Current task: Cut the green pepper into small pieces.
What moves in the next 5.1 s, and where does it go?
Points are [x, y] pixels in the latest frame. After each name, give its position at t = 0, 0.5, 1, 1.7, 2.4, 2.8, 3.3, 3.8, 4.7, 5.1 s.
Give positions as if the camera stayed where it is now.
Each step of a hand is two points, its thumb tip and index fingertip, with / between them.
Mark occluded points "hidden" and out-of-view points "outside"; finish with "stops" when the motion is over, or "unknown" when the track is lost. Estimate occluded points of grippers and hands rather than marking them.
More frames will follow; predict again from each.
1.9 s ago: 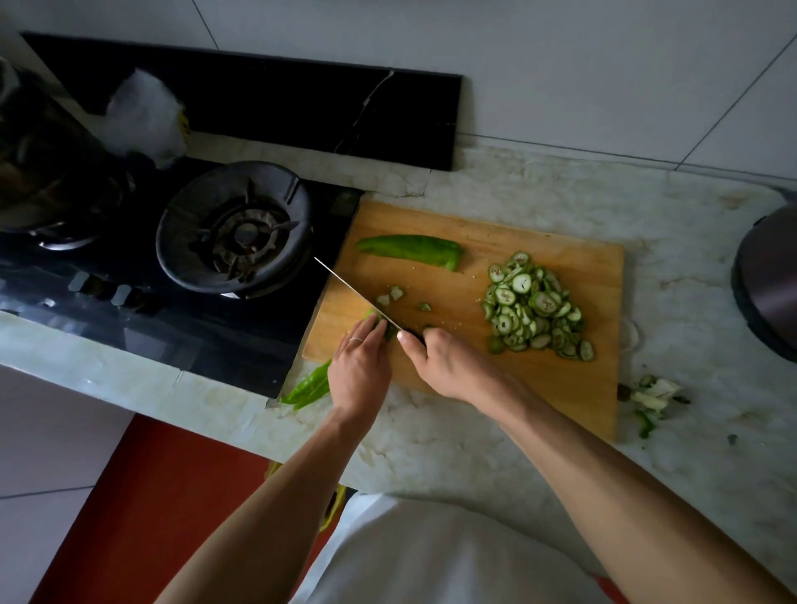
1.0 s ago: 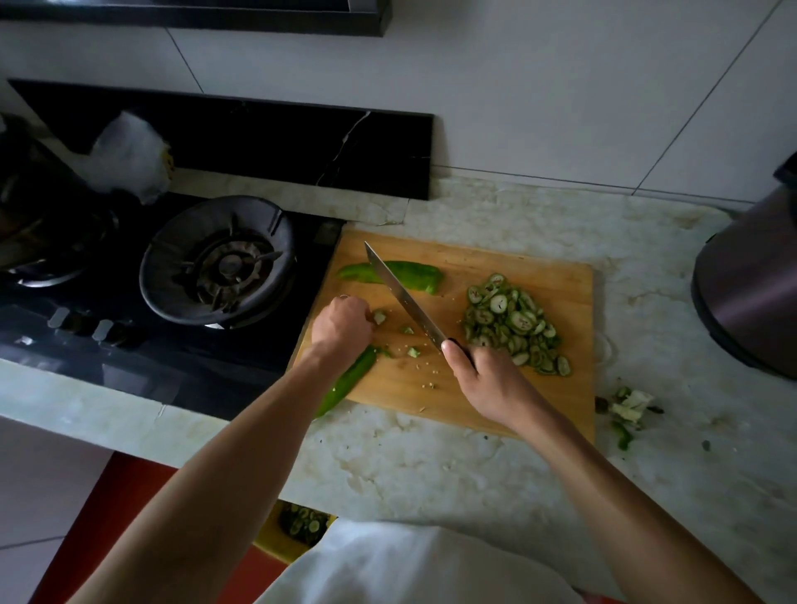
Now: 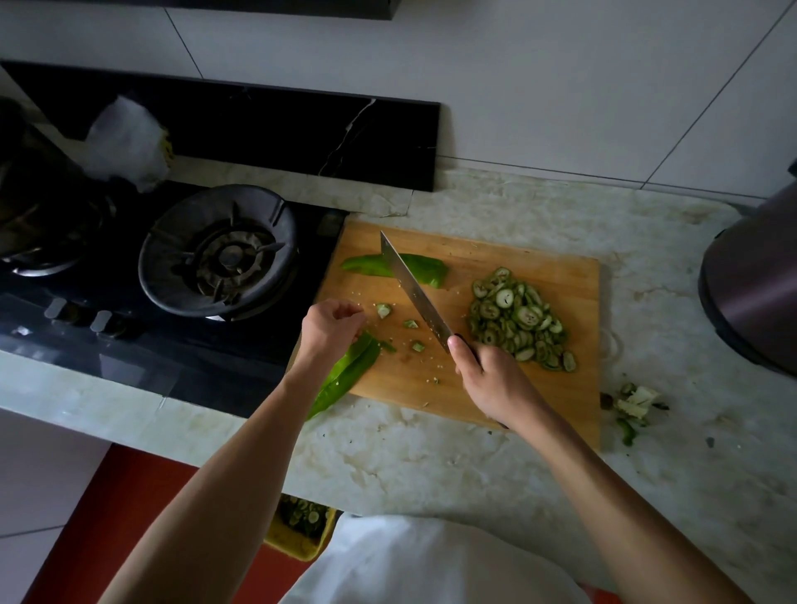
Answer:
cleaver with black handle: [423, 303] [437, 297] [616, 342] [700, 371] [391, 316] [357, 337] [370, 319] [368, 320] [371, 321] [349, 336]
long split green pepper: [344, 375] [344, 375] [344, 375] [344, 375] [349, 367] [324, 384] [329, 384] [327, 381] [319, 379] [320, 382]
left hand: [364, 316]/[362, 316] [367, 319]/[374, 306] [526, 381]/[535, 366] [591, 369]/[599, 367] [355, 368]/[354, 349] [369, 366]/[368, 342] [362, 368]/[357, 351] [363, 367]/[360, 348] [353, 370]/[354, 351] [354, 372]/[360, 340]
right hand: [452, 336]/[458, 373] [465, 333]/[470, 371] [634, 383]/[633, 419] [719, 418]/[712, 463] [429, 355]/[458, 398] [399, 367]/[422, 389] [409, 354]/[429, 388] [406, 354]/[425, 388] [407, 347]/[425, 381] [392, 362]/[419, 388]

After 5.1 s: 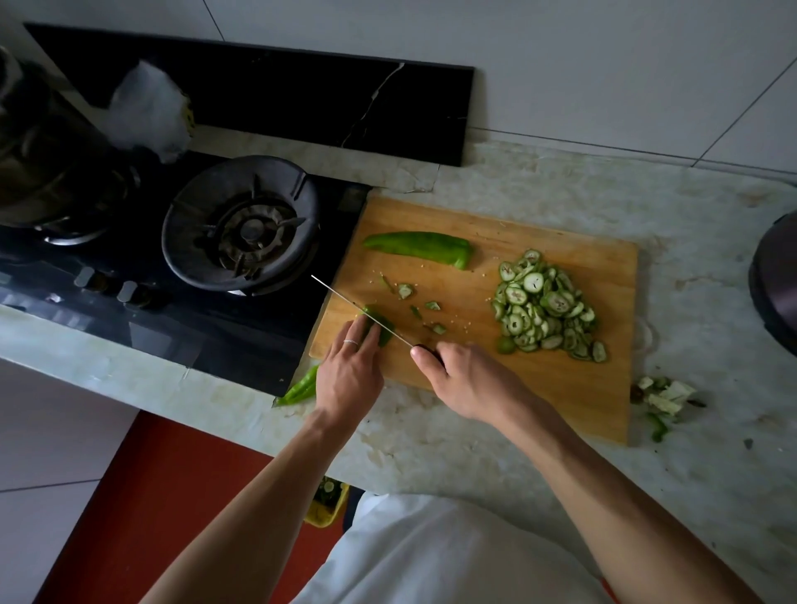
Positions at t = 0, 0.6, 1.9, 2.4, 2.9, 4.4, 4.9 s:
cleaver with black handle: [370, 316] [368, 309] [393, 301] [360, 313] [401, 301] [414, 251] [425, 248]
long split green pepper: [339, 361] [339, 360] [339, 361] [334, 364] [332, 364] [385, 372] [396, 366]
left hand: [373, 353]/[380, 320] [374, 347]/[379, 325] [371, 349]/[376, 331] [374, 345]/[378, 329] [377, 340]/[360, 316] [406, 338]/[418, 333] [398, 326]/[410, 328]
right hand: [413, 345]/[439, 373] [409, 338]/[433, 367] [425, 335]/[442, 368] [403, 345]/[425, 371] [436, 337]/[460, 379] [414, 327]/[434, 323] [426, 325]/[443, 324]

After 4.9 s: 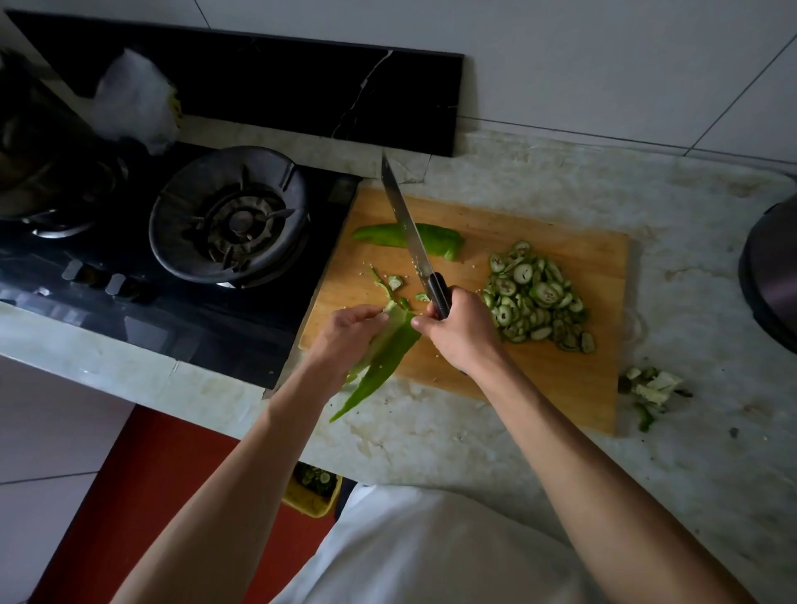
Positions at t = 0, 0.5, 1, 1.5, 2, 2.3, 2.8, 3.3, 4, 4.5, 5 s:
cleaver with black handle: [412, 239] [438, 234] [449, 227] [456, 229] [405, 240] [374, 294] [367, 298] [352, 307] [379, 293] [355, 310] [343, 304]
long split green pepper: [382, 357] [381, 354] [377, 355] [377, 353] [338, 361] [356, 321] [356, 321] [353, 321] [357, 320] [355, 319] [324, 356]
left hand: [386, 317]/[398, 319] [386, 311]/[406, 317] [399, 317]/[411, 315] [398, 327]/[409, 318] [368, 324]/[374, 314] [348, 322]/[350, 311] [359, 329]/[359, 319] [359, 328]/[364, 318] [359, 333]/[359, 321] [362, 333]/[366, 321] [362, 328]/[368, 328]
right hand: [413, 316]/[431, 316] [410, 304]/[437, 304] [412, 303]/[440, 303] [415, 303]/[442, 306] [396, 308]/[418, 322] [401, 333]/[435, 360] [401, 330]/[423, 360] [394, 336]/[423, 361] [412, 329]/[431, 364] [394, 343]/[421, 370] [381, 338]/[409, 363]

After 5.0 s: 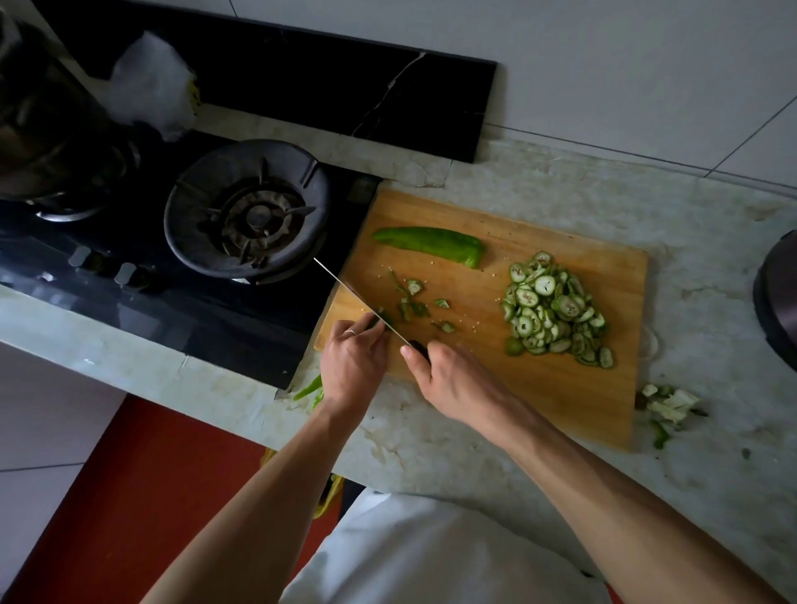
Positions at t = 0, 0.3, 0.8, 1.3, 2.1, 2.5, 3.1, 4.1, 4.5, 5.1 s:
cleaver with black handle: [367, 308] [389, 303] [372, 315] [390, 304] [355, 312] [376, 315] [370, 308] [367, 316] [350, 324] [353, 326]
long split green pepper: [341, 359] [373, 325] [344, 361] [363, 331] [364, 332] [374, 326] [368, 330] stops
left hand: [382, 332]/[386, 332] [381, 337]/[375, 326] [378, 339]/[384, 326] [376, 341]/[377, 330] [375, 346]/[378, 338] [374, 341]/[375, 333] [377, 345]/[377, 338] [367, 352]/[368, 338] stops
right hand: [405, 344]/[431, 370] [422, 342]/[440, 375] [412, 353]/[437, 380] [418, 343]/[433, 379] [394, 351]/[421, 377] [412, 356]/[436, 392] [402, 348]/[421, 378] [405, 360]/[428, 389] [388, 363]/[417, 387] [394, 365]/[423, 394]

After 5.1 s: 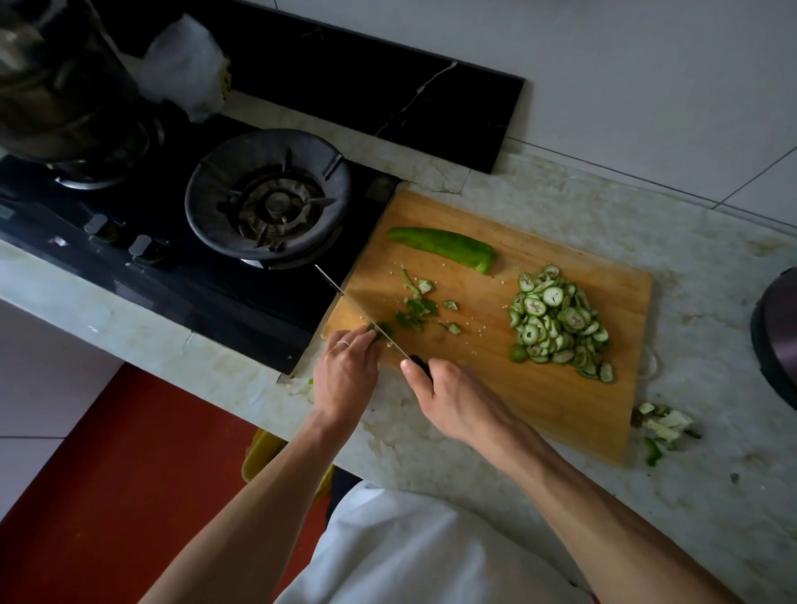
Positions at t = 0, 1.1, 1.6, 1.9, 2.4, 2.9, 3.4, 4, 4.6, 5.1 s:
cleaver with black handle: [366, 316] [358, 322] [387, 308] [382, 311] [412, 289] [397, 299] [399, 289] [386, 290] [383, 295] [390, 307]
long split green pepper: [376, 329] [367, 334] [362, 343] [363, 336] [389, 316] [390, 312] [393, 312] [387, 315] stops
left hand: [374, 345]/[375, 336] [364, 353]/[370, 345] [365, 342]/[346, 340] [367, 335]/[349, 343] [383, 319]/[378, 321] [378, 328]/[395, 317] [379, 323]/[389, 317] [380, 326]/[389, 318] [383, 330]/[385, 320] [372, 333]/[385, 319]
right hand: [403, 358]/[428, 390] [394, 363]/[421, 390] [416, 353]/[433, 392] [411, 351]/[431, 394] [438, 326]/[450, 363] [426, 341]/[436, 369] [422, 333]/[431, 366] [411, 332]/[422, 364] [410, 337]/[423, 370] [416, 351]/[427, 384]

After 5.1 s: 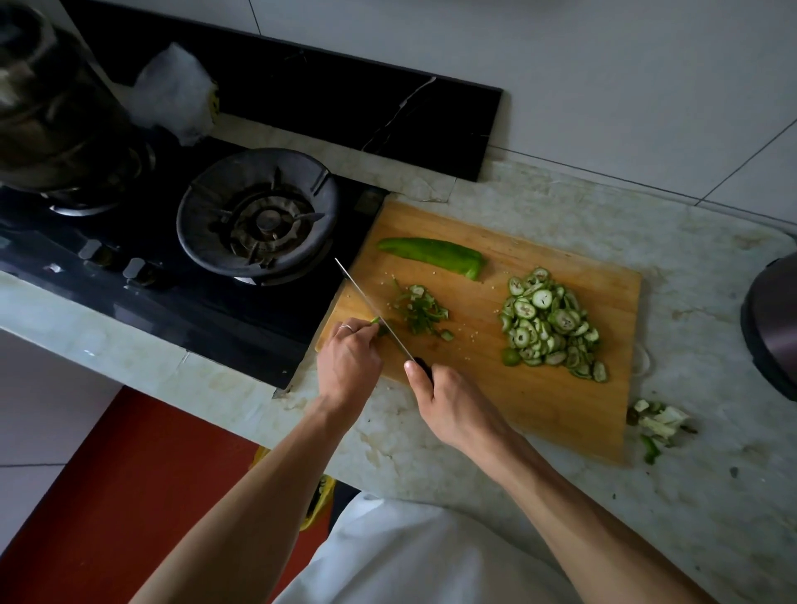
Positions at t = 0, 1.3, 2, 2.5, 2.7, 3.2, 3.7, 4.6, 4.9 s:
left hand: [365, 344]/[377, 329] [362, 346]/[370, 333] [362, 346]/[365, 336] [364, 348]/[366, 339] [362, 352]/[366, 338] [360, 351]/[366, 340] [368, 346]/[374, 336] [380, 338]/[381, 330] [380, 340]/[382, 331]
right hand: [407, 359]/[421, 392] [402, 362]/[417, 402] [400, 362]/[414, 403] [395, 356]/[407, 397] [401, 366]/[418, 407] [390, 357]/[403, 399] [404, 365]/[419, 406] [410, 361]/[422, 403] [403, 353]/[412, 395]

